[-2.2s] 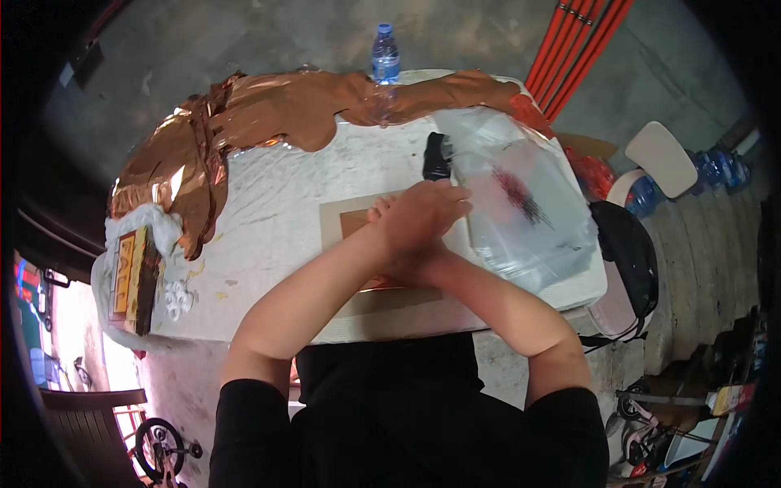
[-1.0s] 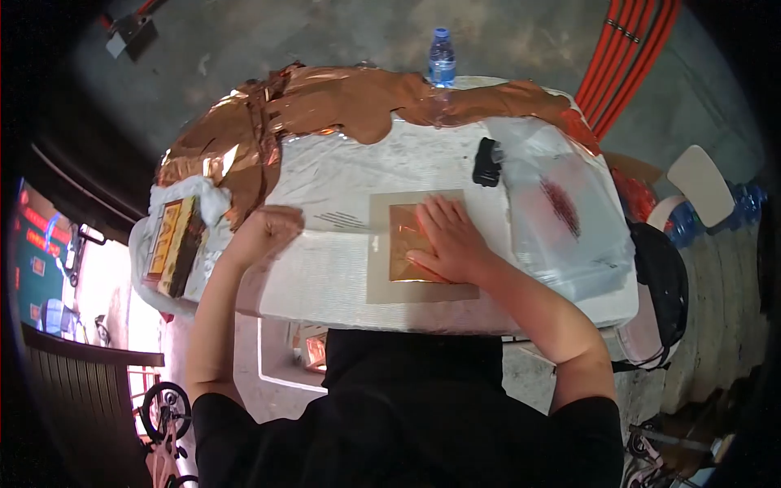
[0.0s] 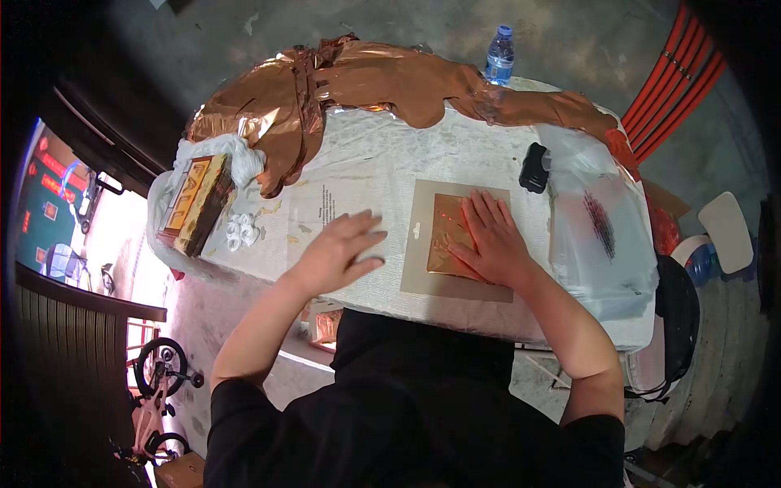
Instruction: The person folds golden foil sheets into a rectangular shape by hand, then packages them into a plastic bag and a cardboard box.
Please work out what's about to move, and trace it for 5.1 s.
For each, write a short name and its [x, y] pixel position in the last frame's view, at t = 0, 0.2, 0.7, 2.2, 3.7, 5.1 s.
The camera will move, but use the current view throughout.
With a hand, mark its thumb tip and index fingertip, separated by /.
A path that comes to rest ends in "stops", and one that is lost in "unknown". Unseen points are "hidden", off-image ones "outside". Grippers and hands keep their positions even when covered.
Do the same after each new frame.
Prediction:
clear plastic bag with warning text: [342, 212] [341, 211] [339, 214] [347, 209] [343, 218] [354, 223]
left hand: [376, 260]/[380, 237] [364, 257]/[365, 243] [402, 223]/[403, 216] [374, 221]/[375, 201] [379, 240]/[371, 234] [390, 234]/[391, 210]
right hand: [454, 245]/[468, 198] [454, 245]/[468, 199] [452, 246]/[468, 197] [423, 240]/[444, 193] [427, 239]/[435, 195] [426, 242]/[434, 197]

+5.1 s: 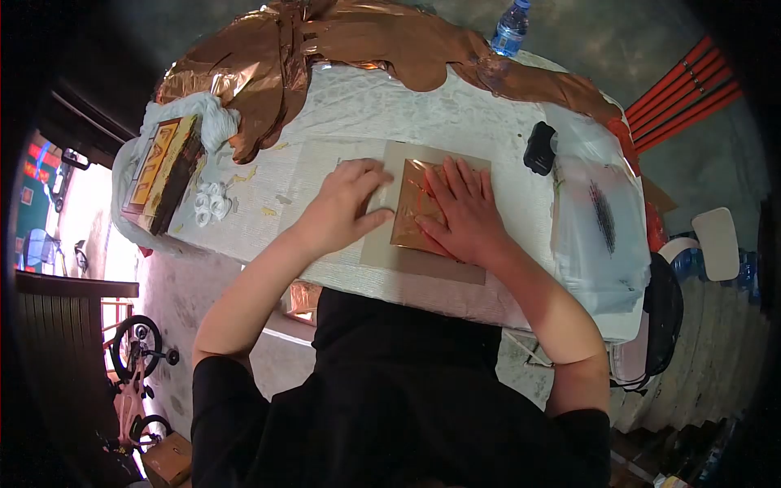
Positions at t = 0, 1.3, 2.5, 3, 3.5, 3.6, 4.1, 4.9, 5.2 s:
cardboard backing card with folded golden foil: [430, 210] [437, 213] [440, 214] [439, 213] [420, 210] [413, 207] [399, 205] [388, 200] [388, 197]
clear plastic bag with warning text: [342, 195] [352, 198] [385, 193] [384, 191] [395, 197] [391, 197] [386, 202] [382, 196] [380, 195]
left hand: [384, 209]/[386, 181] [411, 252]/[408, 175] [427, 252]/[433, 183] [421, 250]/[433, 180] [427, 251]/[435, 179] [427, 253]/[436, 180] [413, 241]/[418, 178] unknown
right hand: [421, 219]/[433, 169] [476, 273]/[470, 178] [464, 271]/[472, 183] [464, 272]/[473, 183] [447, 271]/[458, 181] unknown

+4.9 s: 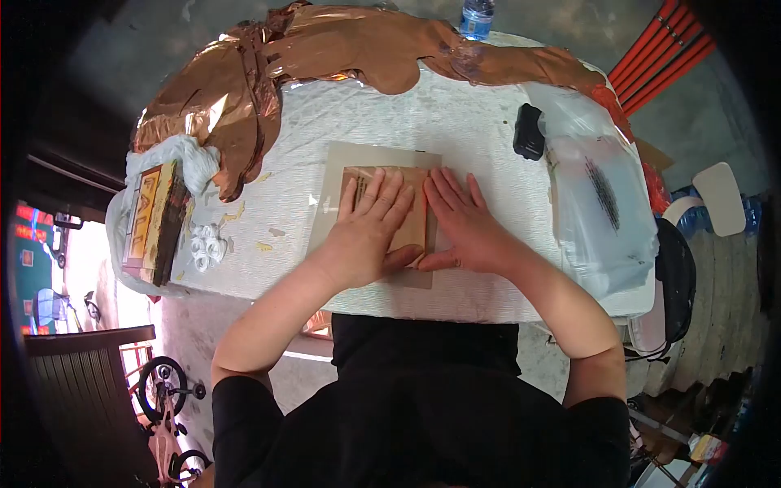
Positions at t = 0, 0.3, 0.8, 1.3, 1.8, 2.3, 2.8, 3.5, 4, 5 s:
cardboard backing card with folded golden foil: [381, 212] [380, 212] [396, 205] [395, 202] [389, 200] [382, 200] [383, 198] [392, 190] [405, 189] [401, 190]
clear plastic bag with warning text: [373, 213] [371, 212] [394, 204] [395, 202] [389, 200] [382, 200] [383, 198] [392, 190] [405, 189] [401, 190]
right hand: [422, 269]/[431, 181] [418, 260]/[433, 176] [462, 207]/[461, 191] [440, 238]/[445, 228] [435, 231]/[441, 231] [446, 234]/[441, 217] [443, 230]/[442, 201] [563, 167]/[561, 161] [567, 128]/[574, 127] [542, 215]/[546, 210]

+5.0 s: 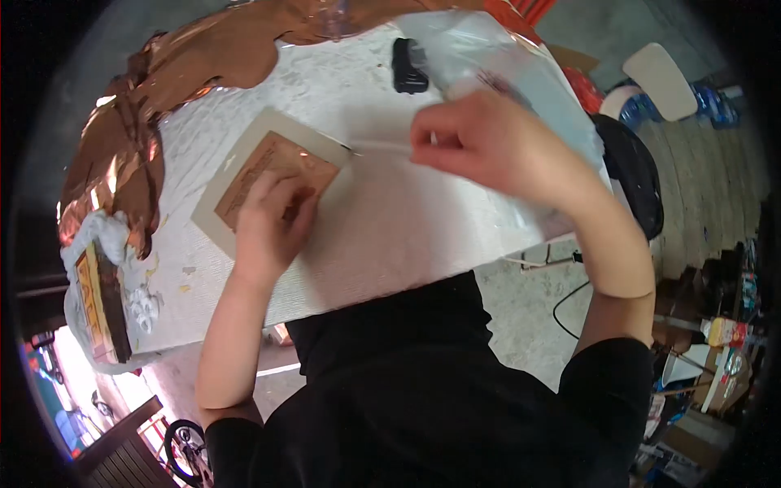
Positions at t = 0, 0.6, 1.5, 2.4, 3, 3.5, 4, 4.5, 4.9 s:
cardboard backing card with folded golden foil: [273, 182] [269, 183] [265, 184] [309, 176] [311, 171] [312, 168] [310, 176] [305, 184] [301, 222]
clear plastic bag with warning text: [273, 182] [269, 183] [265, 184] [309, 176] [311, 171] [312, 168] [310, 176] [305, 184] [301, 222]
left hand: [310, 204]/[308, 189] [302, 195]/[299, 189] [307, 208]/[307, 198] [322, 228]/[327, 188] [314, 229]/[325, 191] [315, 231]/[328, 192] [313, 232]/[326, 193] [289, 257]/[294, 232] [304, 327]/[292, 305]
right hand: [424, 150]/[429, 141] [379, 177]/[381, 173] [355, 161]/[359, 157] [368, 234]/[365, 225] [356, 247]/[351, 238] [356, 246]/[352, 239] [425, 278]/[422, 267] [455, 242]/[475, 231] [444, 248]/[414, 221]

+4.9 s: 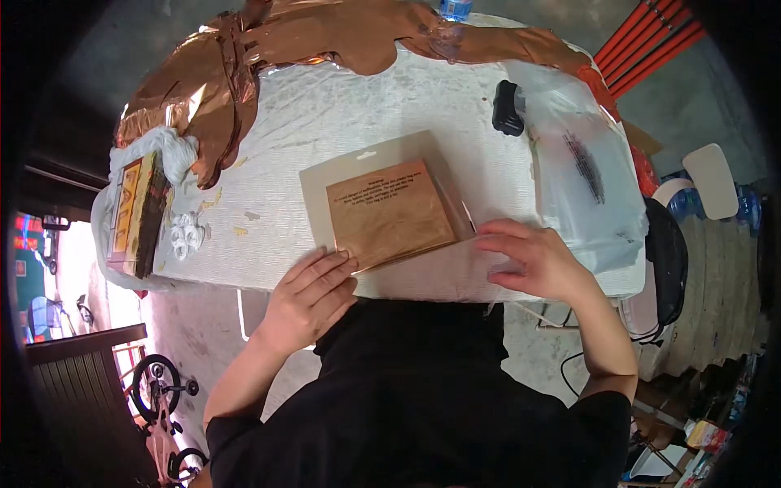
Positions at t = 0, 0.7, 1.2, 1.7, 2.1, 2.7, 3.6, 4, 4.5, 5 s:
cardboard backing card with folded golden foil: [388, 211] [382, 217] [377, 216] [380, 223] [370, 220] [366, 144] [276, 330] [293, 303] stops
clear plastic bag with warning text: [388, 211] [382, 215] [377, 214] [380, 220] [370, 218] [365, 138] [276, 330] [293, 303] stops
left hand: [355, 306]/[352, 282] [338, 277]/[333, 266] [330, 283]/[311, 263] [325, 295]/[315, 274] [322, 299]/[312, 280] [291, 230]/[278, 201] [257, 340]/[264, 329] [267, 322]/[269, 320] [207, 236]/[211, 242] [210, 158]/[205, 156]
right hand: [501, 275]/[485, 244] [460, 231]/[469, 230] [455, 206]/[458, 201] [460, 203]/[463, 194] [452, 215]/[445, 190] [447, 184]/[434, 158] [391, 218]/[381, 210] [391, 214]/[380, 209] [336, 122]/[332, 108] [255, 144]/[251, 129]

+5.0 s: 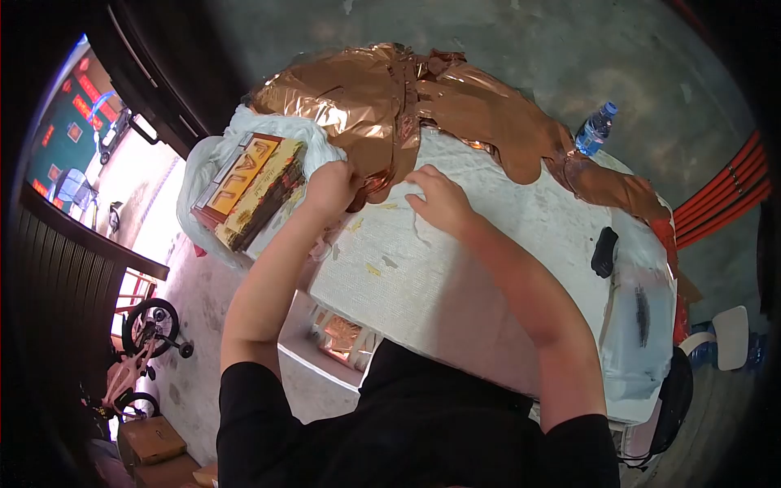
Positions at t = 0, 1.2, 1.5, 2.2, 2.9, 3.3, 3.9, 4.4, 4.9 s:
golden foil letter A balloon: [354, 110] [367, 24] [477, 107] [505, 270] [485, 274] [484, 269] [465, 255] [479, 264] [481, 285]
long golden foil letter balloon: [491, 116] [491, 116] [491, 116] [491, 116] [491, 116] [491, 116] [485, 111] [504, 136] [493, 262]
left hand: [355, 182]/[350, 177] [365, 181]/[344, 156] [359, 158]/[344, 144] [489, 252]/[504, 215] [354, 289]/[352, 280] [472, 255]/[482, 227] [474, 243]/[487, 216] [475, 242]/[486, 219] [466, 232]/[475, 202]
right hand: [410, 197]/[410, 181] outside [576, 182]/[554, 171] [569, 288]/[559, 269] [536, 306]/[548, 280] [534, 256]/[542, 241] [484, 136]/[487, 130] [537, 177]/[519, 162] [517, 322]/[498, 298]

